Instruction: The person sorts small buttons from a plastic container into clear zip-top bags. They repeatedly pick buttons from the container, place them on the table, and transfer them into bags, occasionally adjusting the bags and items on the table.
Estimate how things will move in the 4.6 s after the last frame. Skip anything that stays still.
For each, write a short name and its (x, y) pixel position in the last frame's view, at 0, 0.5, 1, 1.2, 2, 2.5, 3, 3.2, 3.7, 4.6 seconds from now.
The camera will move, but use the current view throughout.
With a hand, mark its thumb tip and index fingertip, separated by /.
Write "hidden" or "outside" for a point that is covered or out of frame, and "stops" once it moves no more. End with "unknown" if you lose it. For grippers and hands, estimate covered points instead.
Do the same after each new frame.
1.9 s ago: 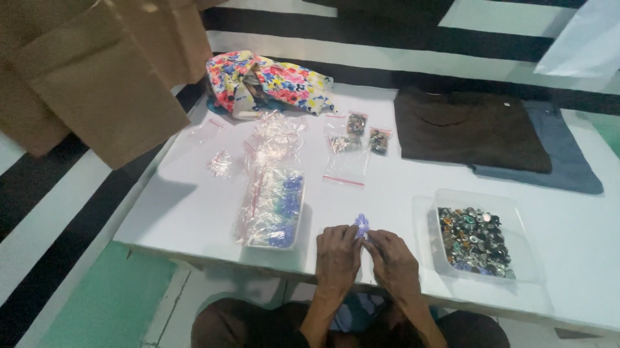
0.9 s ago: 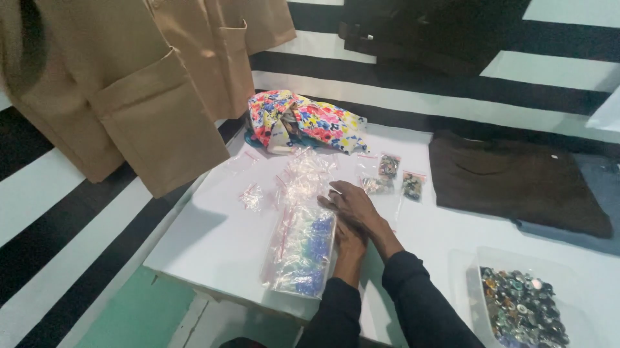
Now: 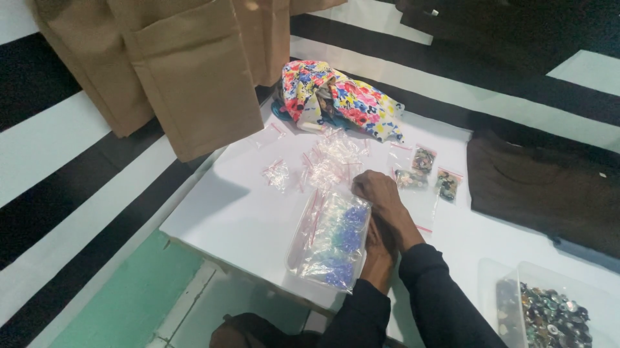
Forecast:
small clear zip-top bag: hidden hidden hidden (378, 196) (397, 231) (435, 276) (462, 282) (466, 290) (466, 299) (490, 328)
left hand: (385, 221)/(372, 208) (404, 220)/(385, 200) (397, 271)/(393, 252) (394, 273)/(392, 250) (378, 246)/(372, 235) (439, 266)/(437, 257) (457, 282)/(464, 285) (458, 291)/(466, 295) (483, 320)/(469, 302) outside/(501, 333)
right hand: (356, 185)/(358, 191) (379, 184)/(391, 179) (379, 223)/(377, 213) (370, 222)/(367, 212) (403, 239)/(389, 234) (443, 281)/(440, 273) (479, 292)/(469, 284) (485, 293)/(467, 281) (475, 319)/(471, 294) outside/(500, 347)

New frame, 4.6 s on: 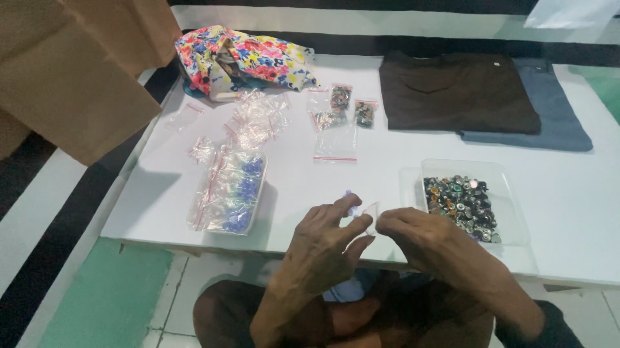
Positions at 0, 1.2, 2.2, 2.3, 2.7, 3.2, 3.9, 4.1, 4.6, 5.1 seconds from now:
small clear zip-top bag: (367, 218) (317, 209) (329, 197) (329, 198) (322, 200) (328, 202) (327, 203) (330, 205) (320, 201) (321, 203)
pile of blue-violet buttons: (352, 205) (349, 201) (344, 206) (344, 206) (344, 206) (345, 197) (341, 212) stops
left hand: (369, 239)/(370, 218) (312, 216)/(310, 206) (332, 202)/(328, 200) (334, 202)/(329, 200) (320, 198)/(316, 195) (324, 202)/(323, 197) (320, 205)/(322, 199) (327, 202)/(326, 198) (315, 204)/(315, 197) (316, 204)/(315, 200)
right hand: (396, 239)/(377, 230) (349, 219)/(350, 209) (336, 186)/(331, 179) (336, 188)/(332, 180) (359, 196)/(356, 187) (353, 199)/(351, 191) (349, 185)/(350, 177) (337, 198)/(329, 184) (347, 200)/(342, 194) (356, 190)/(354, 182)

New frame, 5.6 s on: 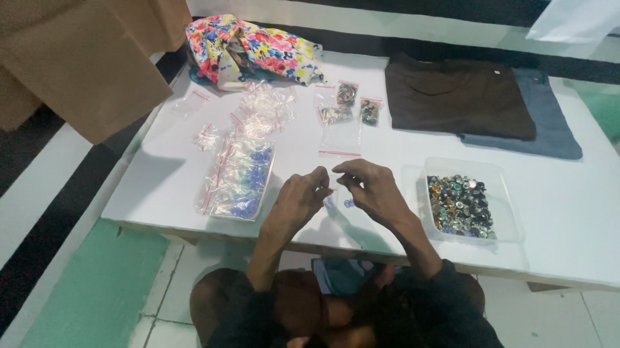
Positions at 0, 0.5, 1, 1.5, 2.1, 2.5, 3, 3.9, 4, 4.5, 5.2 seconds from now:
small clear zip-top bag: (330, 194) (329, 194) (334, 198) (347, 203) (347, 223) (318, 178) (252, 151) (248, 154) (248, 153) (248, 152) hidden
pile of blue-violet buttons: (349, 203) (327, 204) (333, 209) (348, 220) (347, 230) (319, 191) hidden hidden hidden hidden hidden
left hand: (329, 195)/(328, 189) (323, 196)/(322, 190) (333, 200)/(334, 191) (353, 206)/(342, 172) (345, 210)/(339, 209) (301, 169)/(299, 173) (232, 142)/(230, 142) (228, 145)/(225, 133) (227, 145)/(225, 132) (228, 146)/(224, 132) (235, 131)/(233, 114)
right hand: (342, 179)/(334, 169) (354, 203)/(348, 194) (341, 189)/(331, 175) (352, 206)/(351, 171) (357, 207)/(350, 206) (326, 188)/(326, 174) (267, 140)/(284, 129) (259, 162)/(259, 142) (259, 163)/(258, 142) (261, 162)/(261, 141) (298, 159)/(301, 142)

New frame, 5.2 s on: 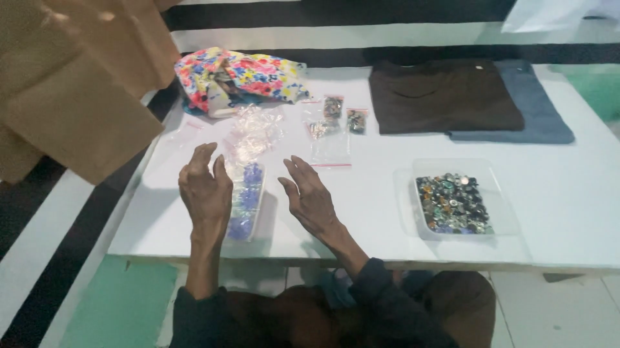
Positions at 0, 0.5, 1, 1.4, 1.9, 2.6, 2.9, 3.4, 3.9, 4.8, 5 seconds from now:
left hand: (219, 159)/(215, 143) (423, 207)/(429, 201) (437, 219)/(430, 219) (431, 224)/(428, 224) (436, 212)/(438, 214) (430, 212)/(439, 202) (439, 205)/(444, 187) (457, 200)/(458, 193) (449, 202)/(458, 193) stops
right hand: (282, 179)/(285, 162) (444, 199)/(435, 194) (451, 229)/(440, 231) (462, 227)/(452, 229) (471, 218)/(458, 221) (456, 231)/(449, 236) (458, 203)/(444, 201) (459, 198)/(449, 196) stops

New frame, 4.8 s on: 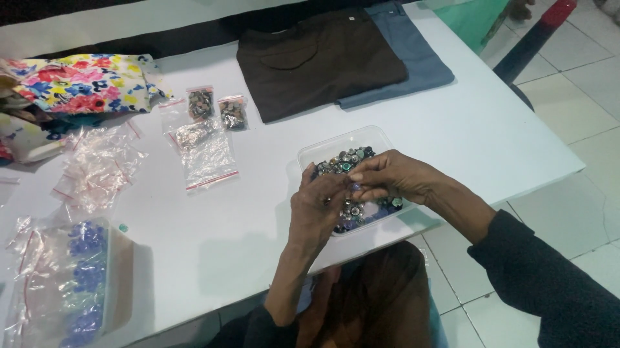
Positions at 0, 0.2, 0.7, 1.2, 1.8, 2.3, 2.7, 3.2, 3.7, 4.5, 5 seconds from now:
three blue-violet buttons: (355, 187) (354, 186) (354, 184) hidden hidden hidden (240, 234) (245, 223) stops
left hand: (348, 191)/(351, 179) (345, 191)/(348, 176) (345, 190)/(352, 182) (343, 192)/(353, 189) (239, 201)/(252, 190) (233, 226)/(234, 223) (223, 235)/(231, 219) (245, 242)/(231, 221) (242, 235)/(230, 215) (359, 212)/(367, 206) (371, 205)/(367, 205)
right hand: (354, 180)/(345, 179) (354, 178)/(345, 178) (353, 183)/(344, 179) (352, 186)/(343, 181) (239, 191)/(237, 185) (241, 219)/(235, 210) (240, 213)/(240, 204) (239, 222)/(235, 215) (246, 215)/(242, 201) (383, 208)/(374, 211) (387, 204)/(378, 197)

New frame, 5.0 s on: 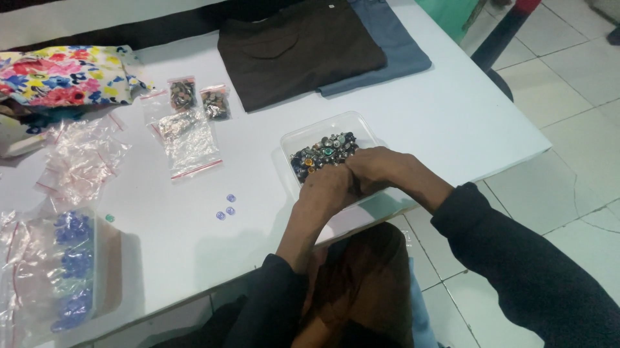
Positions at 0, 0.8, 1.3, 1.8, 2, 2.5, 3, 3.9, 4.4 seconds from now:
few blue-violet buttons: hidden hidden hidden hidden hidden (343, 157) (345, 156) (341, 165) (241, 226)
left hand: (349, 187)/(345, 188) (337, 185)/(342, 180) (334, 174)/(334, 162) (328, 170)/(328, 158) (337, 171)/(328, 156) (330, 164)/(334, 155) (346, 170)/(343, 152) (345, 169)/(342, 161) (243, 233)/(233, 226)
right hand: (365, 187)/(357, 181) (370, 187)/(366, 188) (351, 194)/(353, 188) (351, 197)/(351, 198) (346, 200)/(343, 202) (345, 152)/(336, 146) (349, 144)/(338, 144) (346, 169)/(337, 153) (252, 228)/(244, 215)

